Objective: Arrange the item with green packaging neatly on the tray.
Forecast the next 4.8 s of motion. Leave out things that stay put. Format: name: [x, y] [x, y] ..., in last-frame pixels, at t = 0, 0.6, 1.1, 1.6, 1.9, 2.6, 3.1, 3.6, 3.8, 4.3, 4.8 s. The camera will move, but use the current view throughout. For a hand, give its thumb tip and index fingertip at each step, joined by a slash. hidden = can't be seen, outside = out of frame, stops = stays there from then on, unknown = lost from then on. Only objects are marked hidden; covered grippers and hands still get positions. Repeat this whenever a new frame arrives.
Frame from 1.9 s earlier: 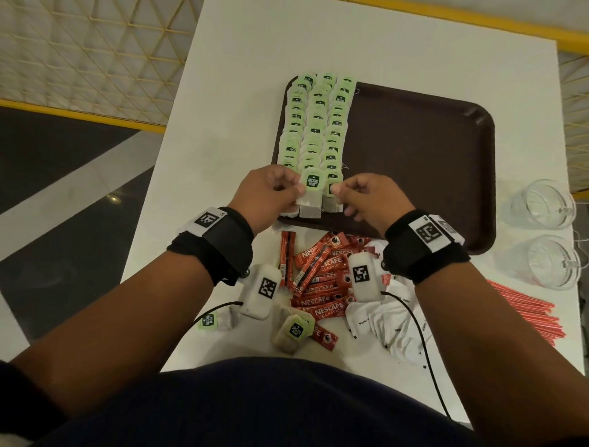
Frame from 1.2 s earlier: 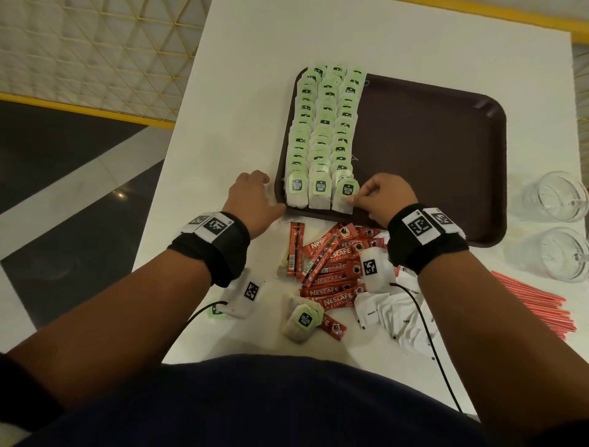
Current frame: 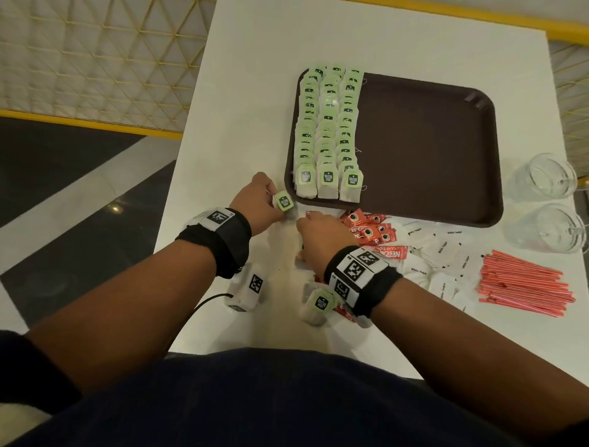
green tea bag: [284, 203] [283, 217] [288, 225] [288, 216] [295, 198] [310, 190] [311, 187] [311, 185] [321, 184] [328, 183] [328, 183]
green tea bag: [301, 261] [301, 261] [304, 256] [304, 255] [332, 197] [354, 187] [354, 180] [348, 186] stops
left hand: [288, 214]/[273, 195] [285, 214]/[274, 217] [289, 222]/[275, 224] [286, 212]/[278, 215] [289, 195]/[285, 199] [307, 186]/[304, 186] [309, 182]/[306, 182] [310, 179]/[306, 181] [316, 178]/[311, 175] [311, 175]/[311, 175] [299, 218]/[298, 220]
right hand: [298, 254]/[302, 231] [303, 247]/[310, 231] [301, 244]/[313, 230] [301, 248]/[303, 240] [335, 194]/[334, 188] [352, 190]/[361, 165] [349, 185]/[361, 170] [355, 176]/[360, 174] [346, 165]/[352, 167] [352, 193]/[360, 187] [348, 202]/[359, 196]

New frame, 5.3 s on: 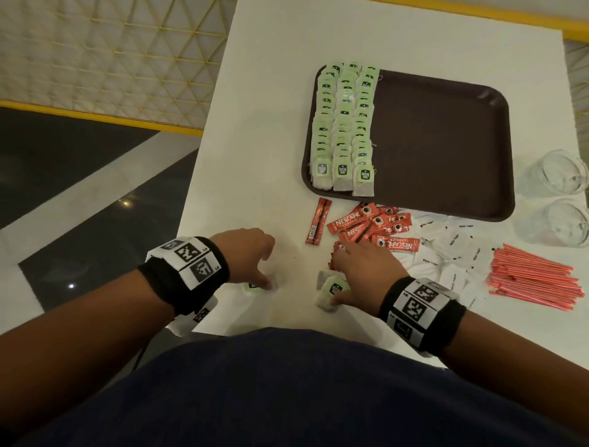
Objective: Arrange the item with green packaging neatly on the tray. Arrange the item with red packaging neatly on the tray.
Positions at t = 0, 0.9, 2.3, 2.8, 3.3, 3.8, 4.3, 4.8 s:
green tea bag: [257, 285] [293, 233] [307, 165] [318, 169] [290, 174] [324, 183] [369, 179] [366, 181]
green tea bag bundle: [332, 290] [322, 248] [347, 177] stops
left hand: [273, 286]/[266, 259] [284, 233]/[282, 225] [298, 164]/[297, 170] [309, 168]/[307, 174] [298, 176]/[295, 163] [326, 190]/[312, 167] [326, 182]/[319, 165] [327, 182]/[323, 168]
right hand: [326, 296]/[335, 264] [326, 246]/[323, 242] [347, 171]/[352, 171] [337, 159]/[342, 166] [329, 172]/[337, 170] [330, 179]/[325, 179] [375, 182]/[379, 183] [374, 184]/[383, 180]

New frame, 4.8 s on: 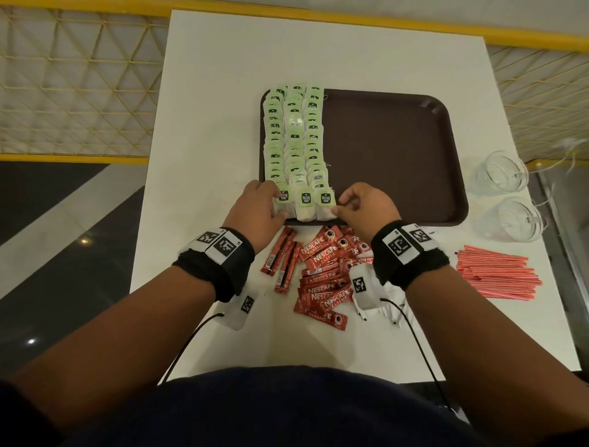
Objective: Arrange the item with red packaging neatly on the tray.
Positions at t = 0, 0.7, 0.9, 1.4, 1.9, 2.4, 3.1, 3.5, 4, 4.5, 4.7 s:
red Nescafe stick: hidden hidden hidden [326, 230] [341, 177] [339, 137] [349, 108] [341, 106] stops
red Nescafe stick: hidden hidden hidden [325, 237] [335, 173] [340, 119] [306, 83] [309, 100] [333, 104] [340, 114] [340, 114]
red Nescafe stick: [278, 251] [289, 242] [291, 242] [287, 232] [315, 175] [310, 103] [281, 66] [285, 81] [308, 86] [304, 94] [307, 95]
red Nescafe stick: [287, 266] hidden hidden hidden hidden hidden [274, 70] [277, 82] [303, 89] [302, 99] [303, 101]
left hand: [285, 212]/[279, 197] [296, 264]/[274, 243] [286, 257]/[275, 246] [290, 233]/[288, 237] [313, 170]/[329, 173] [326, 127]/[323, 119] [293, 83]/[292, 83] [293, 95]/[293, 98] [315, 100]/[318, 104] [311, 109]/[316, 115] [312, 111]/[317, 118]
right hand: [332, 207]/[341, 202] [331, 251]/[322, 240] [330, 252]/[324, 245] [342, 234]/[339, 238] [353, 178]/[343, 175] [351, 135]/[358, 116] [370, 110]/[370, 107] [360, 100]/[367, 100] [351, 106]/[350, 104] [351, 110]/[360, 113] [353, 106]/[364, 113]

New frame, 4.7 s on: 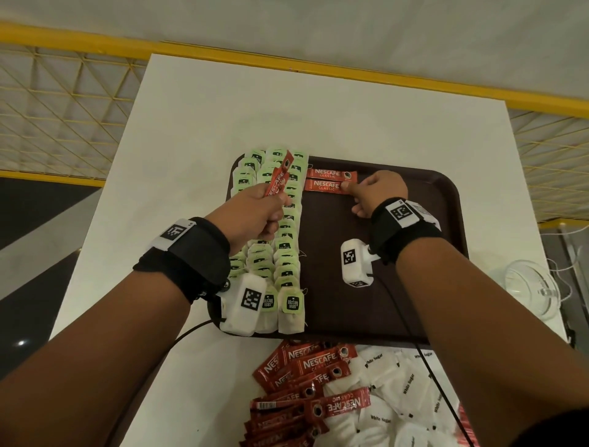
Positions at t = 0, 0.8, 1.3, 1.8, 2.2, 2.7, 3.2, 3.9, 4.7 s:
red Nescafe stick: [282, 172] [333, 202] [329, 197] stops
red Nescafe stick: [274, 182] [268, 191] [285, 197] [338, 208] [328, 210] stops
left hand: [285, 194]/[292, 201] [264, 191]/[273, 187] [276, 192]/[269, 179] [277, 183]/[269, 173] [265, 193]/[255, 182] [294, 305]/[288, 312] [287, 386]/[269, 345] [285, 389]/[269, 389] [263, 338]/[271, 331]
right hand: [343, 179]/[357, 187] [355, 202]/[360, 203] [339, 177]/[350, 179] [362, 213]/[359, 213] [349, 210]/[356, 215] [342, 305]/[351, 305] [329, 373]/[325, 341] [329, 376]/[330, 364] [338, 354]/[334, 346]

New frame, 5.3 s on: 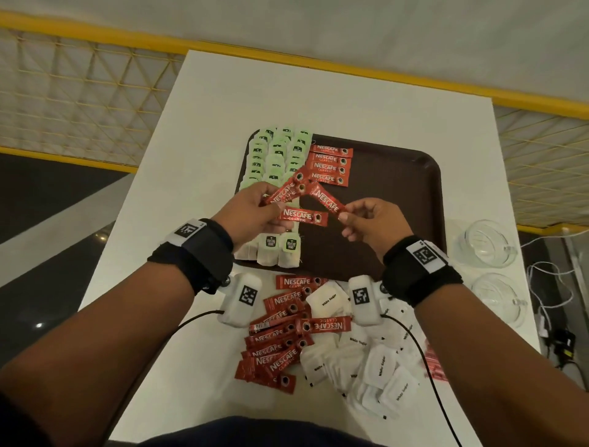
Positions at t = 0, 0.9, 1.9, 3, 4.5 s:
red Nescafe stick: [304, 217] [283, 190] [326, 198] stops
red Nescafe stick: [287, 186] [265, 163] [280, 170] [324, 209] [324, 206]
red Nescafe stick: [294, 192] [272, 170] [286, 181] [277, 194] [336, 221]
left hand: [284, 203]/[285, 197] [263, 178]/[266, 175] [275, 186]/[278, 186] [263, 196]/[273, 198] [283, 211]/[288, 215]
right hand: [342, 217]/[343, 212] [341, 177]/[351, 179] [346, 195]/[354, 200] [340, 208]/[348, 213] [357, 224]/[360, 221]

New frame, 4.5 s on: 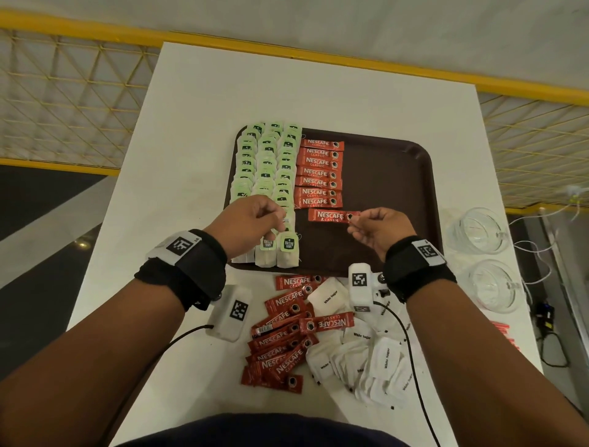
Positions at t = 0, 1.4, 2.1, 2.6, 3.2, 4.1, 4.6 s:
red Nescafe stick: [332, 217] [320, 215] stops
red Nescafe stick: [328, 323] [326, 324] [334, 293] [326, 263] [303, 236] [329, 209] [321, 230]
bunch of red Nescafe sticks: hidden [288, 327] [276, 282] [271, 232] [279, 210] [258, 192] [259, 211]
left hand: [279, 211]/[284, 215] [288, 347]/[277, 316] [278, 298]/[273, 290] [287, 254]/[283, 229] [304, 225]/[298, 228] [277, 194]/[274, 202] [263, 221]/[268, 219]
right hand: [354, 219]/[356, 216] [338, 326]/[341, 316] [350, 297]/[353, 291] [345, 253]/[340, 245] [312, 230]/[312, 224] [349, 222]/[343, 218] [337, 229]/[344, 228]

